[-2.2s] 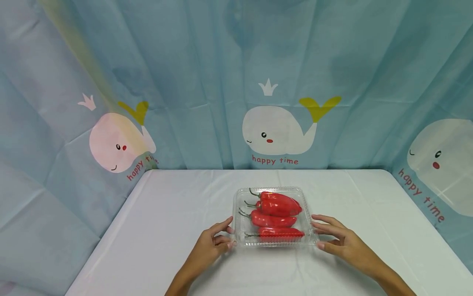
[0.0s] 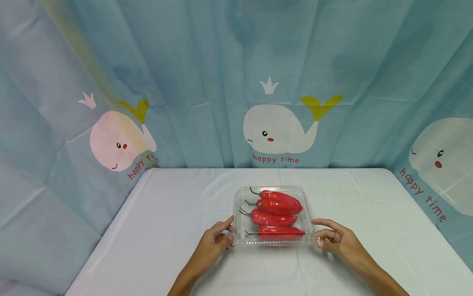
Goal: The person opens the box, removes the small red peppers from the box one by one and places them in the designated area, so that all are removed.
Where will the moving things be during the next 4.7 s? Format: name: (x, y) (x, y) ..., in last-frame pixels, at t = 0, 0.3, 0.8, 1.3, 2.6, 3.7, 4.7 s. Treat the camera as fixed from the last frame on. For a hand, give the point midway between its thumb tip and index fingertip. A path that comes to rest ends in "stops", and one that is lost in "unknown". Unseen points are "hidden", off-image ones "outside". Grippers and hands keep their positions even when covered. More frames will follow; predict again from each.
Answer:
clear plastic clamshell box: (274, 216) (275, 216) (274, 216) (274, 216) (273, 212) (273, 202) (272, 202)
right hand: (311, 234) (311, 234) (312, 234) (312, 233) (311, 204) (302, 186) (299, 183)

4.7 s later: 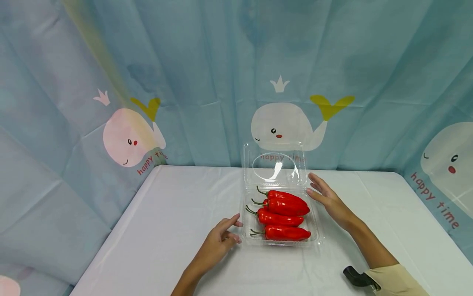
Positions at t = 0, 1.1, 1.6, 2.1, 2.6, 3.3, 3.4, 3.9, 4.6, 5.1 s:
left hand: (234, 227) (233, 225) (235, 219) (241, 215) stops
right hand: (306, 184) (307, 190) (311, 192) (312, 196) (308, 201) (299, 200) (297, 200) (288, 202) (281, 205) (280, 208)

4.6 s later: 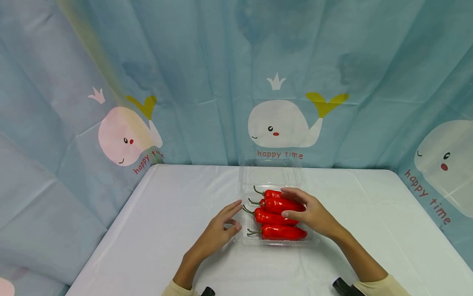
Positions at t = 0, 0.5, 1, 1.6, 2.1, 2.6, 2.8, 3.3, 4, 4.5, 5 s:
small red pepper: (284, 206) (284, 207) (284, 206) (283, 207) (285, 207) (287, 206) (290, 204) (298, 199) (312, 192) (322, 190) (325, 194)
right hand: (278, 203) (277, 206) (278, 207) (278, 207) (279, 209) (283, 207) (285, 203) (296, 194) (312, 186) (323, 183) (325, 187)

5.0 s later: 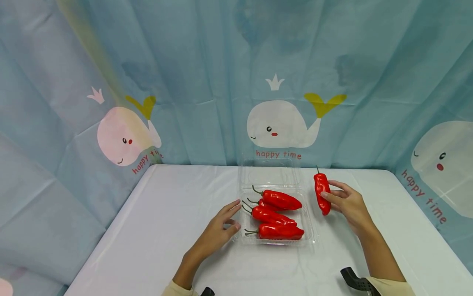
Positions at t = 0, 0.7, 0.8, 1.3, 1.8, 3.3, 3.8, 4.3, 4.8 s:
small red pepper: (323, 193) (322, 201) stops
right hand: (323, 187) (322, 195) (321, 196) (321, 198) (320, 199) (321, 188) (307, 189) (299, 195) (288, 209)

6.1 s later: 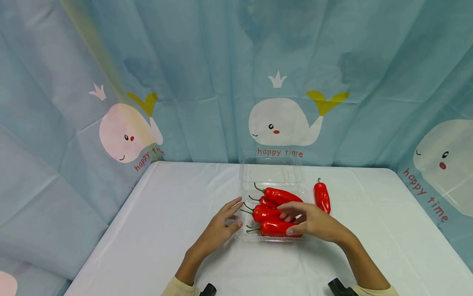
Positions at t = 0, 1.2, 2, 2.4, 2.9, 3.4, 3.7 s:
small red pepper: (281, 229) (282, 228) (294, 211) (303, 203) (317, 195) (327, 193) (332, 193)
right hand: (279, 222) (277, 226) (292, 208) (301, 199) (316, 189) (327, 185) (332, 185)

